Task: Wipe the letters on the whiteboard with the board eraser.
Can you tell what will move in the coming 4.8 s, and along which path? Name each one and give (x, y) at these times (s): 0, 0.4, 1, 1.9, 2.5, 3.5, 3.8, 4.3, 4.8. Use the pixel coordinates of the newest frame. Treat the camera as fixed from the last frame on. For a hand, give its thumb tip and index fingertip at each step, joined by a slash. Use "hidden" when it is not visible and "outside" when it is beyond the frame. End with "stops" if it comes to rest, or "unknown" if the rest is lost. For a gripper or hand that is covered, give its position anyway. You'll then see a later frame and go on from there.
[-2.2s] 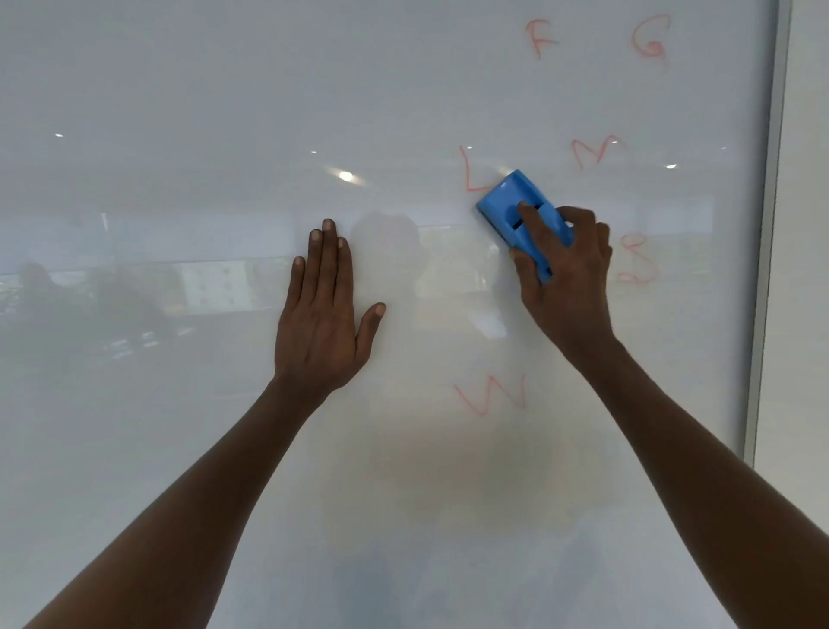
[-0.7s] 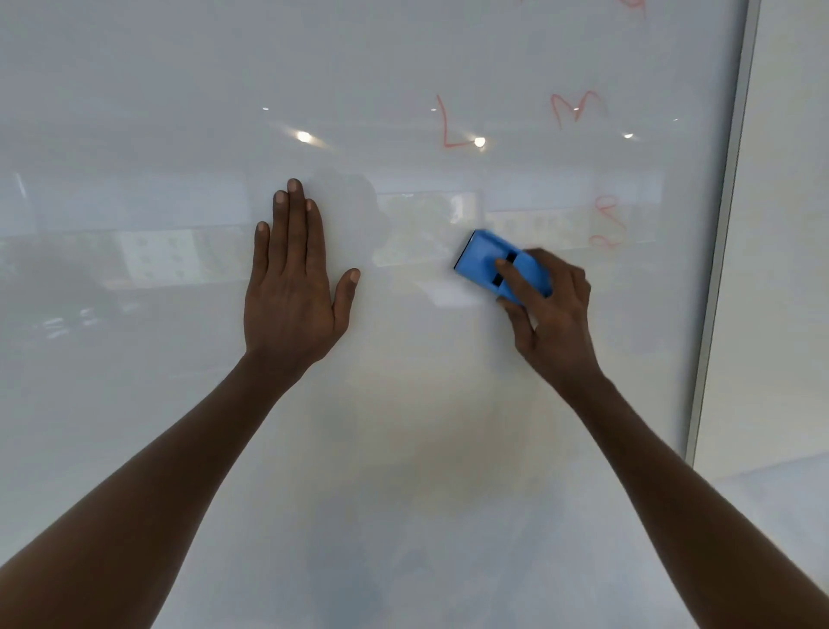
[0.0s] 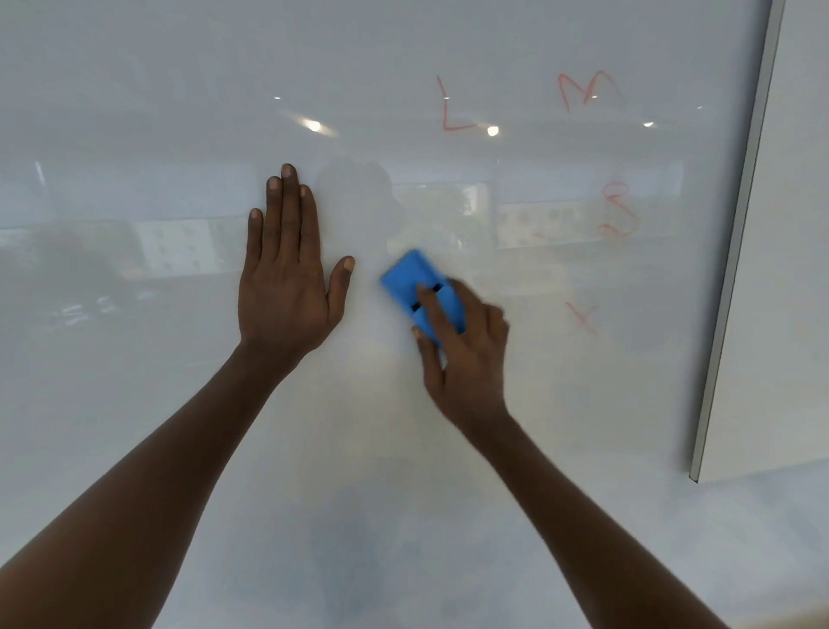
blue board eraser: (425, 297) (399, 397) (568, 321) (584, 292) (475, 255) (635, 230) (562, 188) (450, 245) (578, 184)
left hand: (341, 248)/(294, 184) (339, 249)/(293, 185) (339, 250)/(291, 187) (339, 249)/(292, 185) (340, 251)/(292, 185) (340, 253)/(292, 188) (338, 253)/(292, 188) (340, 253)/(292, 186) (395, 175)/(329, 104)
right hand: (424, 322)/(428, 282) (408, 415)/(396, 386) (556, 342)/(576, 300) (553, 291)/(596, 283) (479, 284)/(479, 239) (616, 230)/(658, 212) (532, 200)/(575, 169) (457, 275)/(450, 226) (570, 215)/(585, 162)

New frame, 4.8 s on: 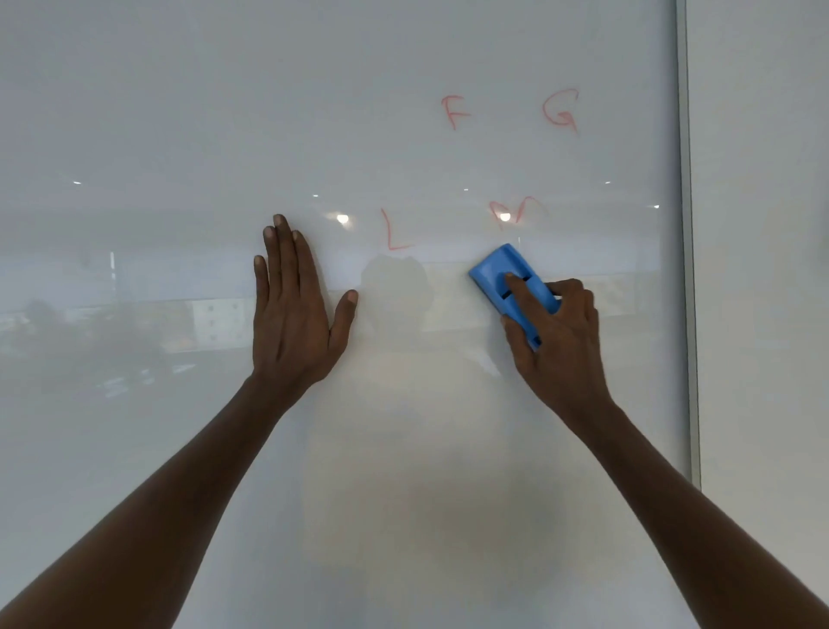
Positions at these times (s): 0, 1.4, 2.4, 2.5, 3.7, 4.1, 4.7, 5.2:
blue board eraser: (514, 292) (582, 75) (465, 281) (465, 276) (408, 157) (404, 283) (401, 217) (577, 104)
left hand: (344, 288)/(288, 233) (361, 289)/(299, 232) (363, 292)/(300, 234) (364, 292)/(299, 234) (365, 291)/(301, 234) (342, 293)/(299, 234) (345, 292)/(299, 235) (350, 290)/(299, 236)
right hand: (512, 319)/(518, 273) (584, 97)/(596, 46) (477, 306)/(466, 269) (477, 299)/(465, 262) (417, 187)/(408, 142) (420, 308)/(404, 270) (420, 243)/(400, 204) (575, 128)/(589, 81)

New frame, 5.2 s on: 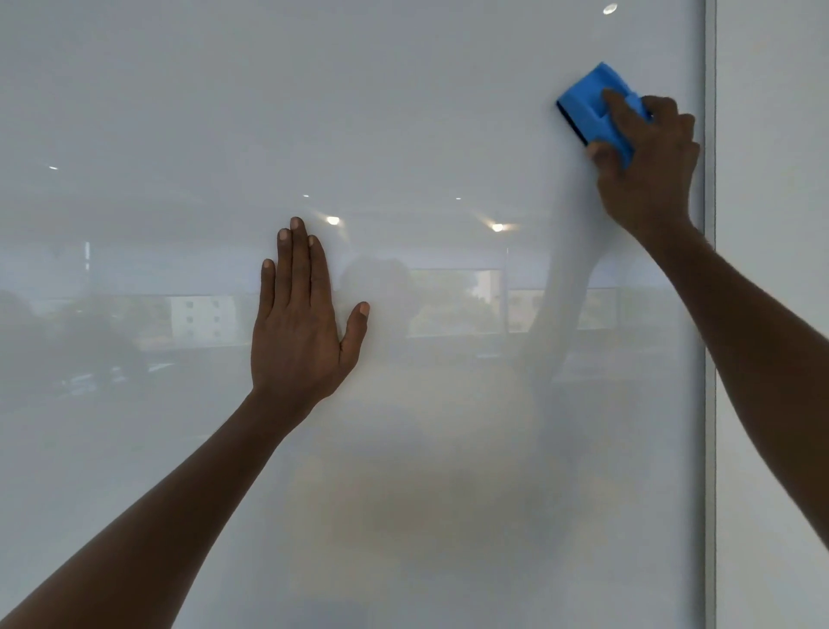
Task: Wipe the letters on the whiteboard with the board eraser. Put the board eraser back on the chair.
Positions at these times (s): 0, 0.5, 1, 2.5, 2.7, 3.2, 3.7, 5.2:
blue board eraser: (605, 113) (522, 203) (413, 292) (459, 367) (411, 317) (198, 356) (327, 441) outside
left hand: (356, 297)/(303, 235) (351, 295)/(303, 235) (350, 297)/(303, 235) (243, 359)/(189, 293) (174, 353)/(112, 288) (146, 367)/(94, 307) (176, 519)/(138, 455) outside
right hand: (602, 138)/(618, 91) (514, 228)/(530, 184) (417, 321)/(415, 273) (431, 375)/(475, 351) (381, 328)/(425, 301) (189, 390)/(206, 338) (319, 478)/(336, 426) outside

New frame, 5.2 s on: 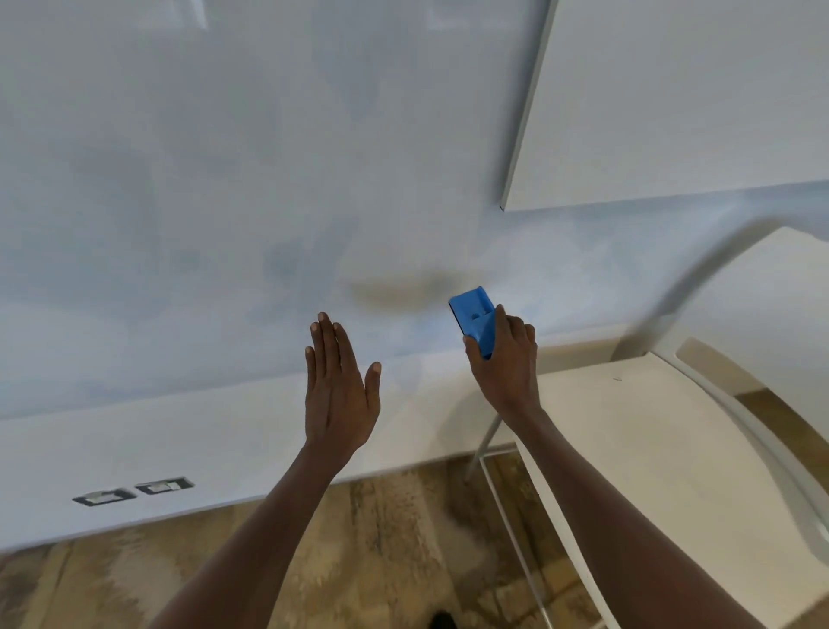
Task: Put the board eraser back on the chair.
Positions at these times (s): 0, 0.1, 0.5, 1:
blue board eraser: (477, 322) (503, 336) (555, 387) (565, 395)
left hand: (372, 364)/(334, 328) (398, 373)/(363, 336) (462, 386)/(433, 351) (471, 386)/(442, 353)
right hand: (470, 338)/(500, 310) (497, 352)/(526, 327) (551, 403)/(576, 385) (563, 411)/(585, 393)

